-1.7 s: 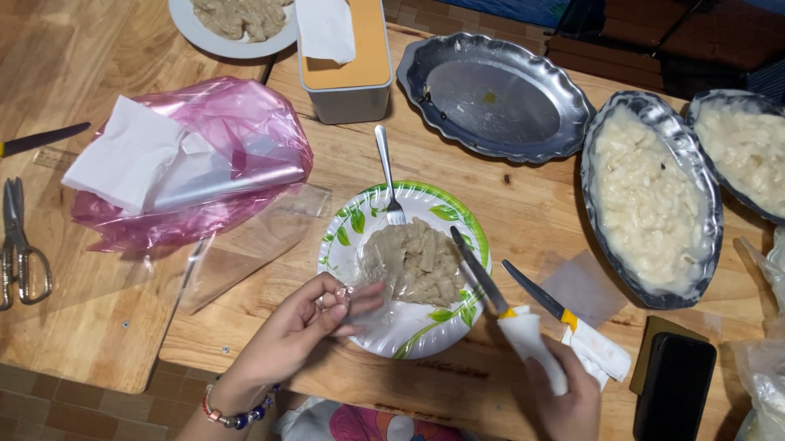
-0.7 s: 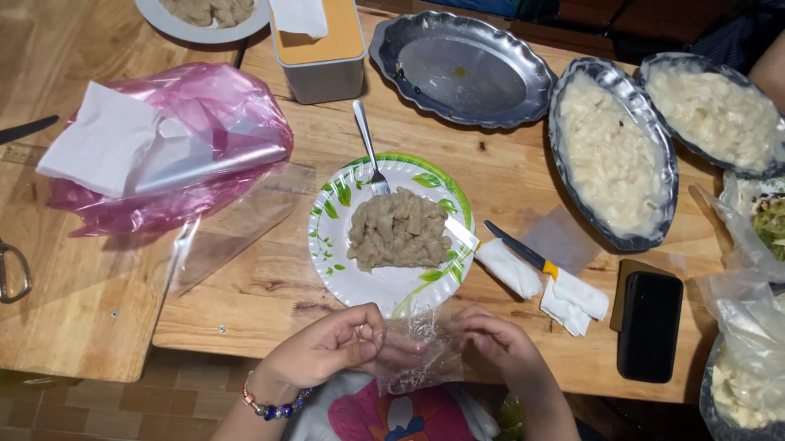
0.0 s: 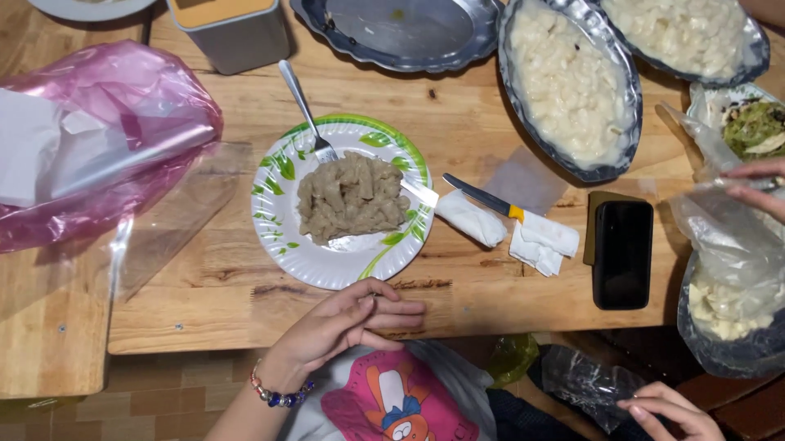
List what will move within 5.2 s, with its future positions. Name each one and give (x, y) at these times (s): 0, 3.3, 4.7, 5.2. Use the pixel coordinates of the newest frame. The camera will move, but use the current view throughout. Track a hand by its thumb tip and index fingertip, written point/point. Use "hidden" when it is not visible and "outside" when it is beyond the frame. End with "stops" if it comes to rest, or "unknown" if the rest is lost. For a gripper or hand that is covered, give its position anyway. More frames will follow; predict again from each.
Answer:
small white tissue: hidden (287, 275) (242, 268) (90, 117)
left hand: (371, 302)/(393, 305) (228, 310)/(229, 298) (221, 257)/(224, 251) (78, 120)/(75, 106)

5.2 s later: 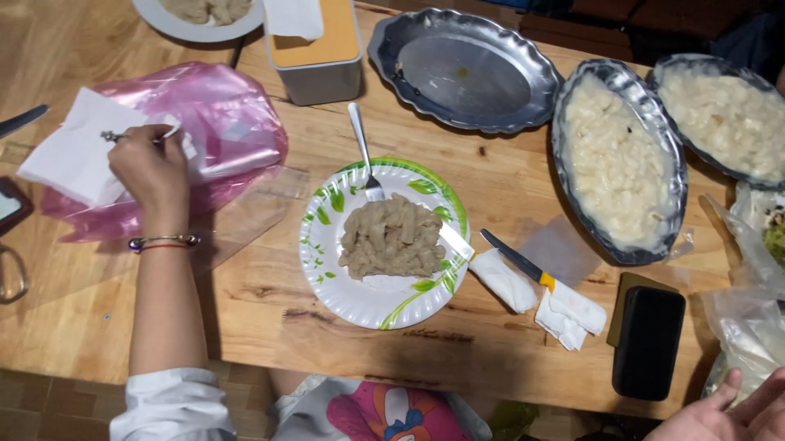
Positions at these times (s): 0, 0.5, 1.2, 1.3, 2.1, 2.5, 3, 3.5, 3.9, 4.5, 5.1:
small plastic-wrapped candy: (684, 246) (684, 246) (544, 261) (501, 265) (405, 251) (402, 249) (398, 255) (396, 256) (397, 260) (398, 256) (396, 253)
small white tissue: (179, 138) (191, 135) (196, 145) stops
left hand: (168, 138)/(168, 127) (190, 140)/(188, 121) (326, 204)/(324, 185) (375, 241)/(370, 212) (392, 259)/(392, 240) (391, 257)/(385, 240) (383, 255)/(382, 253) (377, 247)/(381, 256) (380, 251)/(381, 257) (391, 274)/(380, 243) (382, 265)/(375, 242)
right hand: (742, 400)/outside (705, 258)/(713, 266) (551, 276)/(565, 258) (507, 278)/(516, 259) (416, 262)/(408, 243) (413, 259)/(405, 243) (411, 265)/(401, 249) (408, 266)/(397, 253) (408, 269)/(398, 256) (410, 268)/(406, 252) (402, 282)/(407, 239)

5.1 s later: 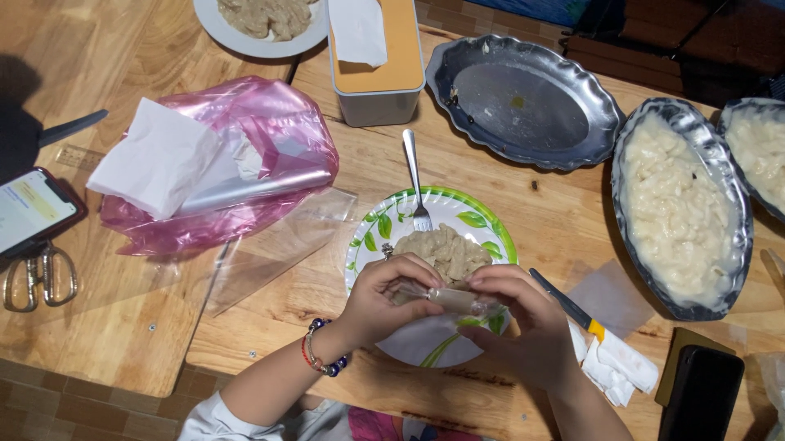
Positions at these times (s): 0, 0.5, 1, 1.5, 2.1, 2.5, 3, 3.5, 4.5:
small plastic-wrapped candy: (455, 299) (449, 294) (447, 291) (445, 290) (435, 280) (433, 259) (356, 195) (380, 171) outside
left hand: (441, 312)/(435, 286) (439, 308)/(428, 283) (444, 309)/(434, 263) (447, 309)/(428, 278) (426, 279)/(419, 247) (421, 258)/(410, 236) (352, 190)/(352, 170) (373, 167)/(372, 148) outside
right hand: (460, 331)/(471, 288) (464, 318)/(474, 287) (455, 304)/(462, 304) (459, 324)/(449, 312) (492, 318)/(495, 300) (468, 289)/(463, 269) (762, 426)/(715, 412) outside outside

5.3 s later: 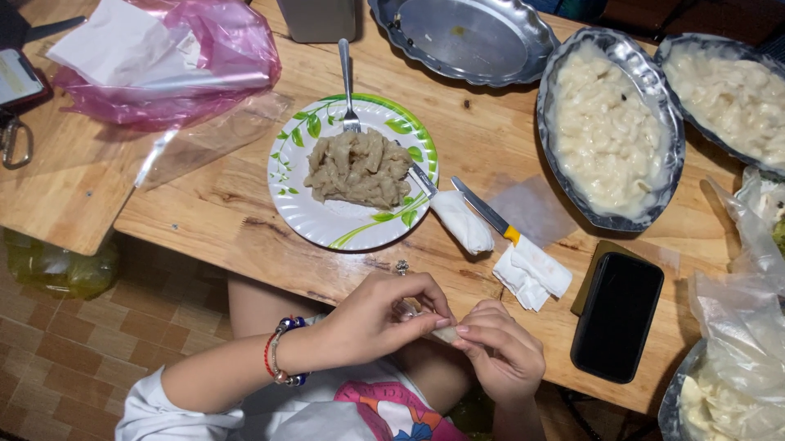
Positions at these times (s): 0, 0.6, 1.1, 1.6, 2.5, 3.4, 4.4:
small plastic-wrapped candy: (446, 332) (334, 115) (311, 74) stops
left hand: (447, 322)/(443, 320) (323, 121)/(322, 114) (303, 64)/(299, 59) (297, 62)/(310, 57) (307, 64)/(313, 52) (291, 45)/(291, 22) (459, 300)/(473, 288)
right hand: (450, 343)/(457, 332) (544, 281)/(549, 254) (542, 229)/(545, 222) (556, 231)/(570, 231) (551, 233)/(583, 223) (556, 228)/(564, 223) (500, 200)/(532, 185)

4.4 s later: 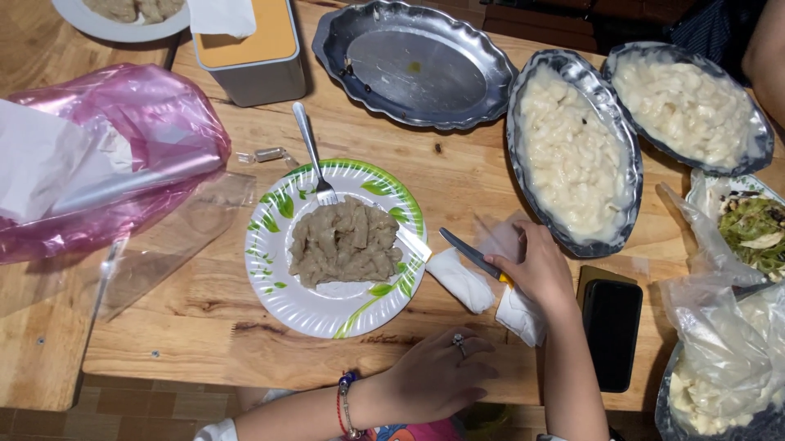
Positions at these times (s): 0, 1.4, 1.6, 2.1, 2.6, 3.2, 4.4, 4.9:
large white tissue: (34, 159) (34, 159) (22, 164) (58, 156) (310, 348) (394, 364) (395, 387) (437, 356)
left hand: (484, 392)/(493, 375) (78, 331)/(93, 292) (74, 347)/(93, 304) (68, 362)/(106, 305) (282, 374)/(309, 320) (361, 437)/(426, 386) (380, 389)/(419, 339) (407, 380)/(429, 338)
right hand: (491, 255)/(516, 230) (216, 197)/(211, 190) (92, 176)/(44, 153) (30, 153)/(51, 159) (293, 412)/(296, 355) (383, 423)/(386, 362) (420, 372)/(430, 337) (419, 370)/(440, 321)

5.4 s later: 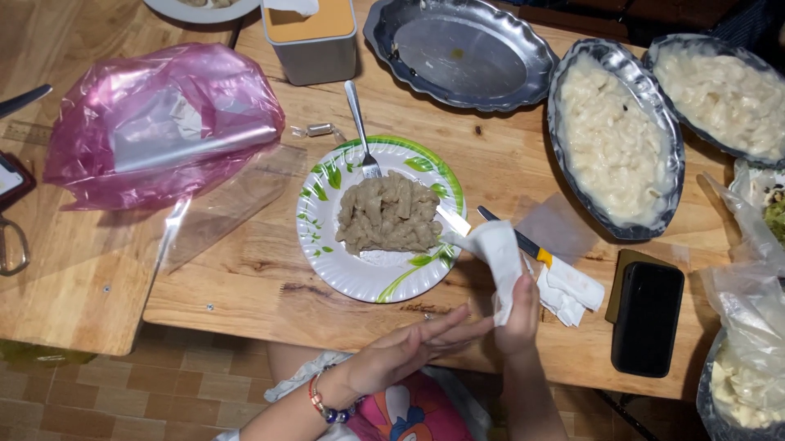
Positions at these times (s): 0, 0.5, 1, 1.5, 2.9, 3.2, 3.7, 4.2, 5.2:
large white tissue: (499, 263) (488, 337) (450, 283) (520, 275) (514, 317) (496, 305) (424, 373) (624, 334) (412, 328)
left hand: (419, 330)/(467, 306) (406, 309)/(438, 280) (424, 326)/(441, 333) (377, 307)/(426, 277) (407, 309)/(448, 293) (408, 309)/(444, 291) (413, 319)/(444, 284) (391, 299)/(427, 277) (403, 315)/(431, 286)
right hand: (529, 281)/(509, 256) (479, 349)/(495, 329) (460, 306)/(455, 254) (550, 267)/(524, 246) (518, 305)/(502, 284) (478, 309)/(487, 284) (440, 379)/(452, 388) (649, 348)/(652, 316) (401, 301)/(443, 256)

